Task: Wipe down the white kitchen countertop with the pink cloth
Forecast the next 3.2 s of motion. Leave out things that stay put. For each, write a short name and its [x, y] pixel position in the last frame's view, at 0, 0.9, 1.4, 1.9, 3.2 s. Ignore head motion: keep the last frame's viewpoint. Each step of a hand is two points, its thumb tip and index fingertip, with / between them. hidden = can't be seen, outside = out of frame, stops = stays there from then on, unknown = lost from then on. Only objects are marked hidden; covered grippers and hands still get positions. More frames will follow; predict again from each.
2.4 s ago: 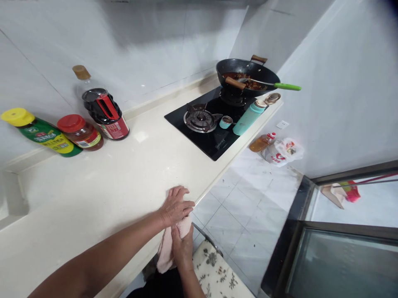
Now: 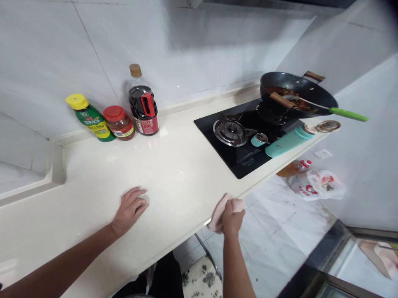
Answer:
pink cloth: [224, 211] [178, 249] [241, 202] [260, 178] [193, 194]
left hand: [144, 204]/[143, 207] [148, 205]/[151, 198] [148, 204]/[151, 197] [148, 204]/[151, 197] [146, 205]/[148, 195]
right hand: [230, 201]/[235, 207] [185, 236]/[195, 234] [243, 195]/[248, 197] [263, 177]/[266, 172] [174, 192]/[184, 176]

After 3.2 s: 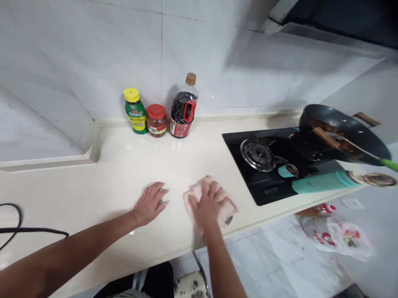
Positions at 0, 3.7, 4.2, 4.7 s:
pink cloth: [210, 204] hidden hidden [186, 250]
left hand: [165, 202]/[168, 193] [169, 208]/[169, 194] [161, 219]/[162, 203] outside

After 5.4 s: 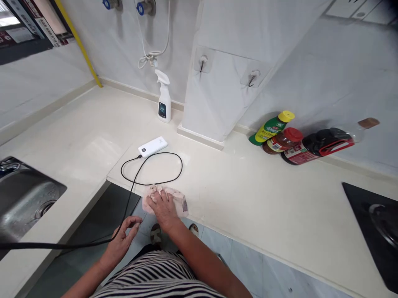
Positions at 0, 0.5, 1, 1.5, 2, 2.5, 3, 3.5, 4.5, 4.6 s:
pink cloth: [165, 202] [279, 251] [217, 227] [141, 195] [228, 231] [219, 226] [140, 192] [204, 221] [302, 247] [283, 235]
left hand: [139, 224]/[141, 223] [164, 228]/[164, 229] [134, 248]/[136, 250] [100, 276]/[107, 270] [141, 240]/[144, 239] [135, 244]/[139, 243] [106, 258]/[111, 254] [150, 234]/[153, 232] [185, 232]/[185, 231] [186, 232]/[186, 231]
right hand: [154, 208]/[149, 199] [268, 259]/[262, 254] [209, 232]/[202, 223] [129, 198]/[122, 191] [227, 239]/[217, 234] [209, 231]/[199, 222] [127, 193]/[125, 188] [193, 223]/[189, 218] [287, 227]/[302, 224] [269, 218]/[283, 213]

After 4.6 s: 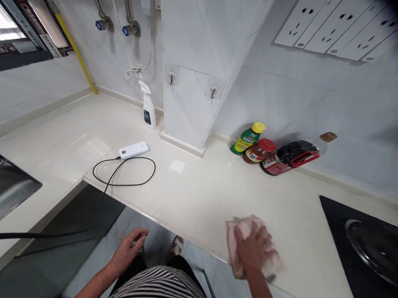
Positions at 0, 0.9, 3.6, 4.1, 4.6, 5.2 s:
pink cloth: [252, 247] hidden [292, 197] [320, 253] [321, 284] [208, 218]
left hand: [147, 236]/[150, 235] [180, 214]/[181, 216] unknown

